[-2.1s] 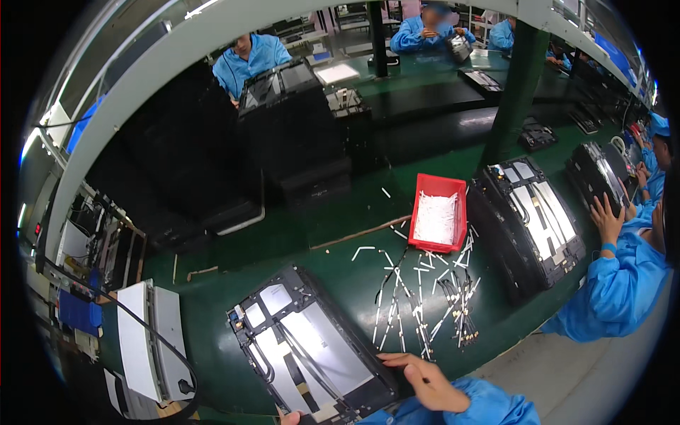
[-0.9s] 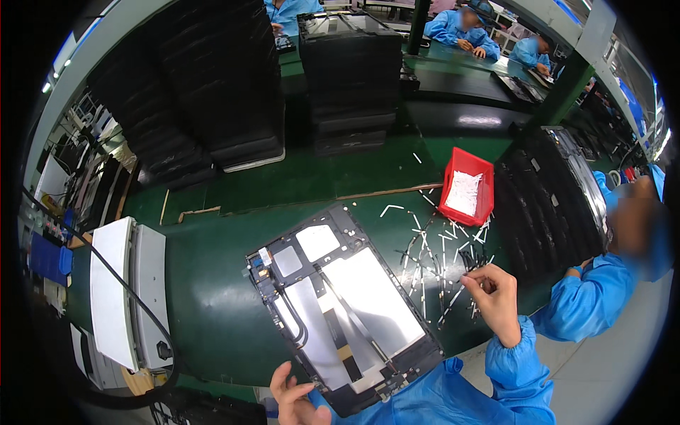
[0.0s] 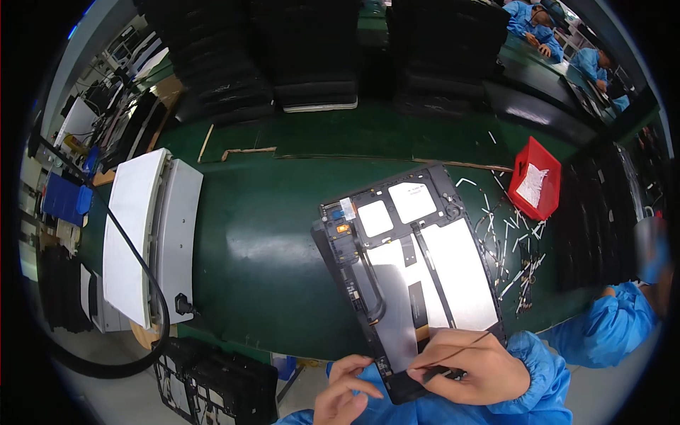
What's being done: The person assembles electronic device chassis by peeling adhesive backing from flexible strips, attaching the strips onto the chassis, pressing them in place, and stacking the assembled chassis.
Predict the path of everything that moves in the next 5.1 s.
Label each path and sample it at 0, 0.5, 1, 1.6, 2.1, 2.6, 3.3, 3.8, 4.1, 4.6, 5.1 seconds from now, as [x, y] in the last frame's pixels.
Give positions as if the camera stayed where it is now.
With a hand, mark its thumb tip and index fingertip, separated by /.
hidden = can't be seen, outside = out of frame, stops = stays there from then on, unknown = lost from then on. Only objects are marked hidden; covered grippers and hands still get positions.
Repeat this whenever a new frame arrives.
thin black flexible strip: [453, 353] [438, 315] [406, 325] [369, 399] [377, 400] [370, 390] [359, 373] [362, 351] [396, 337] [397, 331] [398, 329]
left hand: [367, 395]/[379, 391] [382, 368]/[371, 362] [379, 371]/[371, 365] [365, 381]/[362, 371] [380, 400]/[375, 390] [399, 399]/[411, 387] [396, 345]/[387, 342] [391, 342]/[384, 335] [398, 328]/[396, 321] [401, 322]/[396, 316] [400, 322]/[395, 316]
right hand: [422, 372]/[418, 363] [411, 374]/[405, 359] [406, 376]/[400, 362] [393, 390]/[398, 373] [404, 406]/[391, 393] [476, 383]/[468, 379] [430, 378]/[421, 373] [417, 378]/[403, 367] [415, 380]/[400, 366] [425, 382]/[409, 363] [424, 385]/[408, 365]

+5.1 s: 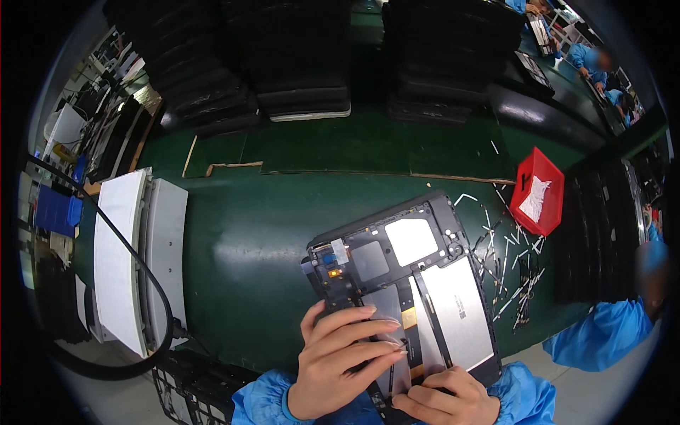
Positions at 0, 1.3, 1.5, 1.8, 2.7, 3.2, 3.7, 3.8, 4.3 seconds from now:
black tablet chassis with silver panels: [406, 308] [406, 308] [406, 308] [410, 307] [411, 288] [434, 278] [414, 291] [414, 291] [439, 275]
thin black flexible strip: [393, 367] [391, 348] stops
left hand: [395, 355]/[391, 351] [162, 310]/[137, 290] [120, 283]/[98, 279] [117, 283]/[94, 283] [344, 399]/[317, 319] [274, 266]/[279, 230] [272, 256]/[293, 231] [273, 255]/[295, 231] [272, 252]/[298, 234]
right hand: [419, 411]/[404, 397] [439, 403]/[444, 366] [500, 335]/[514, 299] [479, 346]/[487, 307] [503, 351]/[513, 280] [518, 303]/[510, 248] [485, 324]/[485, 273] [484, 325]/[484, 275] [530, 304]/[518, 245]

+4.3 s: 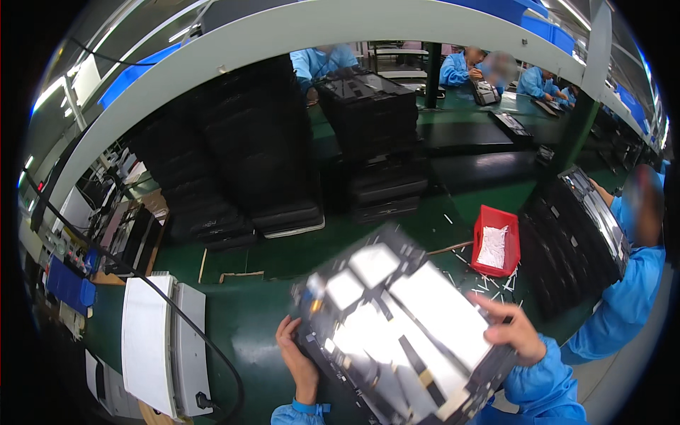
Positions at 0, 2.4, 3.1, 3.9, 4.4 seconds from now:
black tablet chassis with silver panels: [402, 331] [388, 131] [388, 131] hidden hidden
left hand: [281, 337]/[300, 322] [296, 388]/[296, 376] outside outside outside

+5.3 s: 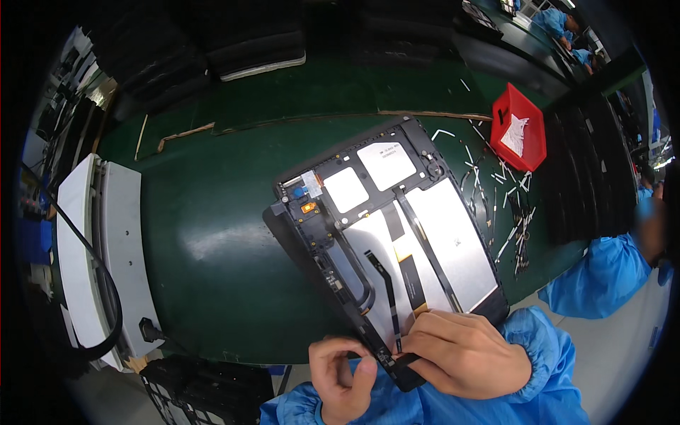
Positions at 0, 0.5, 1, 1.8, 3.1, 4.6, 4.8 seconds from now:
thin black flexible strip: [391, 297] [390, 298] [411, 331] [400, 280] [379, 283] [366, 385] [373, 404]
left hand: [371, 357]/[351, 341] [381, 359]/[362, 345] [377, 358]/[359, 346] [378, 355]/[361, 342] [372, 357]/[364, 351] [368, 383]/[371, 373] [373, 389]/[372, 381]
right hand: [408, 365]/[405, 348] [405, 365]/[403, 352] [400, 365]/[407, 353] [406, 367]/[411, 349] [407, 365]/[403, 349] [384, 378]/[387, 358] [398, 384]/[384, 382]

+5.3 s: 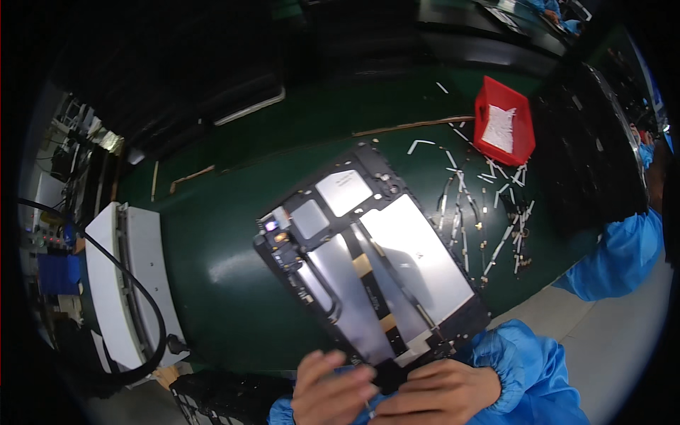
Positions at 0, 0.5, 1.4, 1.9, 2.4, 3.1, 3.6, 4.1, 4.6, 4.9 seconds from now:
black tablet chassis with silver panels: [368, 266] [368, 266] [368, 266] [368, 266] [368, 266] [368, 266] [368, 266] [367, 263] [399, 4] outside
thin black flexible strip: [368, 404] [325, 396] [351, 347] [365, 329] [365, 328] [357, 300] [359, 296] [356, 294] [356, 294] hidden
left hand: [371, 389]/[368, 381] [367, 380]/[346, 368] [365, 358]/[359, 343] [361, 317]/[355, 309] [360, 313]/[355, 307] [346, 379]/[357, 298] [328, 307]/[354, 267] [341, 357]/[305, 302] [229, 294]/[197, 259] [235, 307]/[197, 278]
right hand: [404, 421]/[387, 423] [516, 151]/[518, 134] [397, 365]/[381, 356] [400, 370]/[378, 361] [402, 369]/[380, 359] [402, 376]/[385, 353] [399, 401]/[384, 355] [458, 290]/[458, 252] outside/[459, 2] outside

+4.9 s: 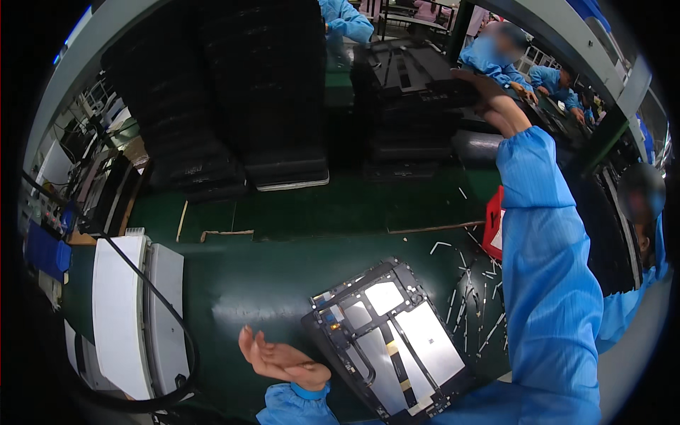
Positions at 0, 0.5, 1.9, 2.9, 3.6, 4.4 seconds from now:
thin black flexible strip: hidden hidden [472, 411] [447, 379] [400, 364] [395, 392]
left hand: [283, 367]/[244, 337] [288, 359]/[270, 325] outside/[421, 419] outside/[382, 416] [376, 411]/[367, 408] [373, 412]/[365, 407]
right hand: [459, 71]/[453, 74] [482, 93]/[479, 104] [473, 409]/[479, 404] [421, 401]/[421, 392] [402, 409]/[403, 400] [399, 411]/[395, 403]

